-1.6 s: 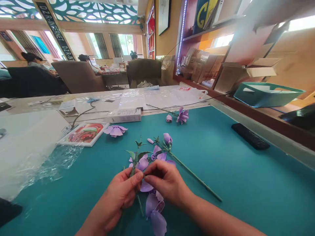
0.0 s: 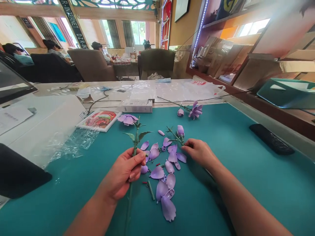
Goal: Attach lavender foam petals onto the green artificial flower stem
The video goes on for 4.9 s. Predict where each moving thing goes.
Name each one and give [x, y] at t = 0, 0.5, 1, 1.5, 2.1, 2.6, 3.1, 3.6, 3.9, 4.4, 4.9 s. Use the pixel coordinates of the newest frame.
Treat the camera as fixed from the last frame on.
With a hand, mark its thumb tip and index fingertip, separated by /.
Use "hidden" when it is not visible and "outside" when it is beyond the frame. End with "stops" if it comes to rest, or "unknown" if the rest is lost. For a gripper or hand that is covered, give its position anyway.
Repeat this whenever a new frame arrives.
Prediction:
green flower stem with leaves: [134, 156] [133, 157] [130, 157] [131, 155] [142, 157] [141, 159] [146, 159] [149, 158] [149, 158] [151, 160] [151, 162]
small lavender petal: [145, 146] [145, 146] [145, 146] [145, 146] [156, 151] [151, 157] [154, 151] [156, 150] [156, 150] [155, 150] [153, 151]
left hand: [149, 152]/[143, 157] [146, 151]/[140, 157] [144, 149]/[138, 155] [145, 150]/[139, 156] [155, 158]/[149, 163] [153, 157]/[148, 163] [147, 153]/[153, 165] [150, 155]/[152, 161] [152, 156]/[152, 163] [153, 156]/[151, 163] [154, 159]/[152, 167]
right hand: [184, 147]/[185, 151] [164, 172]/[159, 164] unknown

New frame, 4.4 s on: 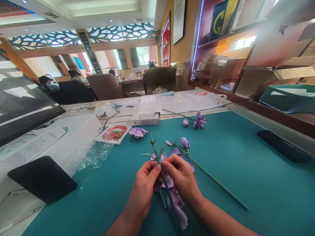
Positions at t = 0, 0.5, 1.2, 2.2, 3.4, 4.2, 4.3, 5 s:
green flower stem with leaves: [161, 167] [161, 169] [162, 169] [162, 168] [162, 169] [157, 166] [157, 164] [152, 165]
left hand: [162, 163]/[161, 170] [163, 166]/[162, 174] [166, 168]/[164, 177] [165, 167]/[162, 176] [165, 168]/[163, 176] [160, 162]/[159, 168] [160, 162]/[160, 165] [163, 164]/[158, 173]
right hand: [162, 162]/[165, 169] [162, 163]/[168, 172] [162, 166]/[169, 175] [165, 166]/[169, 173] [167, 167]/[167, 174] [164, 162]/[169, 170] [164, 161]/[168, 169] [161, 165]/[159, 167]

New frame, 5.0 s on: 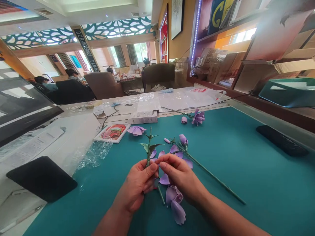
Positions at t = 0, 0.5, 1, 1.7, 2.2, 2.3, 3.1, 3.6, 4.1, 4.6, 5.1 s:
green flower stem with leaves: [148, 163] [150, 165] [155, 164] [157, 165] [158, 165] [158, 165] [157, 166] [159, 166] [158, 166] [158, 167] [155, 164]
small lavender petal: [157, 161] [160, 168] [160, 158] [161, 157] hidden hidden hidden hidden hidden hidden [162, 159]
left hand: [159, 162]/[155, 171] [160, 165]/[155, 175] [156, 160]/[159, 171] [157, 162]/[159, 172] [159, 164]/[159, 174] [158, 164]/[158, 174] [159, 165]/[158, 172] [160, 165]/[159, 171] [160, 165]/[159, 171] [160, 167]/[159, 173] [156, 160]/[154, 163]
right hand: [157, 163]/[156, 165] [160, 171]/[156, 176] [158, 162]/[161, 165] [159, 163]/[164, 168] [159, 163]/[164, 170] [158, 163]/[163, 170] [159, 162]/[165, 169] [161, 162]/[165, 169] [159, 163]/[165, 170] [161, 163]/[167, 169] [162, 164]/[164, 163]

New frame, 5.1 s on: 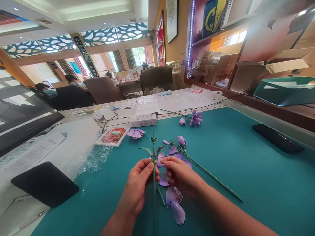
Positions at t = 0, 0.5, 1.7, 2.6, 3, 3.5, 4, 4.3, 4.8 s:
green flower stem with leaves: [154, 165] [148, 165] [151, 167] [147, 167] [149, 167] [149, 166] [158, 164] [159, 161] [158, 163]
left hand: [154, 162]/[153, 164] [150, 158]/[154, 163] [152, 162]/[155, 165] [157, 164]/[156, 168] [161, 168]/[157, 172] [152, 160]/[156, 172] [160, 158]/[160, 163] [160, 155]/[160, 158] [160, 159]/[160, 162]
right hand: [160, 165]/[163, 164] [164, 155]/[164, 158] [159, 170]/[159, 167] [160, 170]/[155, 168] [158, 172]/[154, 170] [161, 161]/[164, 166] [165, 162]/[166, 162] [167, 156]/[167, 158] [165, 158]/[166, 159]

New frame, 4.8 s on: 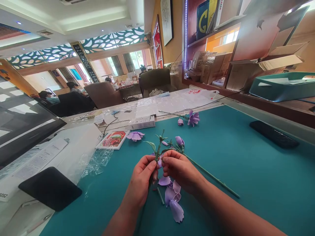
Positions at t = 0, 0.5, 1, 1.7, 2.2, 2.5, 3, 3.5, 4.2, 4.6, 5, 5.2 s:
small lavender petal: [159, 163] [159, 167] [160, 168] [159, 164] [160, 163] [157, 167] [158, 172] [158, 164] [159, 165] stops
right hand: [161, 159]/[163, 160] [157, 164]/[161, 165] [158, 163]/[162, 164] [161, 157]/[163, 160] [159, 161]/[161, 161] [158, 158]/[160, 168] [158, 162]/[160, 165] [158, 163]/[161, 162] [159, 159]/[161, 164] stops

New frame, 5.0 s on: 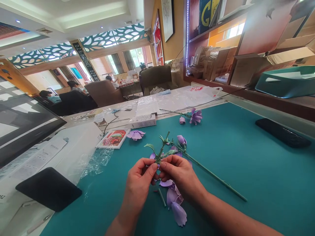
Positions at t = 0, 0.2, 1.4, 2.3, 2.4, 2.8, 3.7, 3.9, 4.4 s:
green flower stem with leaves: [157, 165] [157, 165] [158, 166] [153, 162] [153, 161] [155, 164] [149, 164] [152, 163] [154, 163]
small lavender petal: [158, 168] [159, 169] hidden hidden hidden [159, 162] [157, 166] [157, 167] [161, 167]
left hand: [158, 164]/[155, 165] [159, 164]/[156, 167] [158, 166]/[160, 169] [153, 160]/[153, 162] [152, 159]/[152, 161] [157, 159]/[155, 163] [151, 157]/[150, 159] [153, 159]/[152, 161] [160, 161]/[159, 161]
right hand: [158, 162]/[162, 166] [159, 162]/[162, 167] [158, 162]/[162, 169] [158, 160]/[157, 165] [159, 159]/[157, 165] [156, 162]/[159, 166] [152, 174]/[152, 179] [158, 165]/[159, 165] [162, 164]/[165, 162]

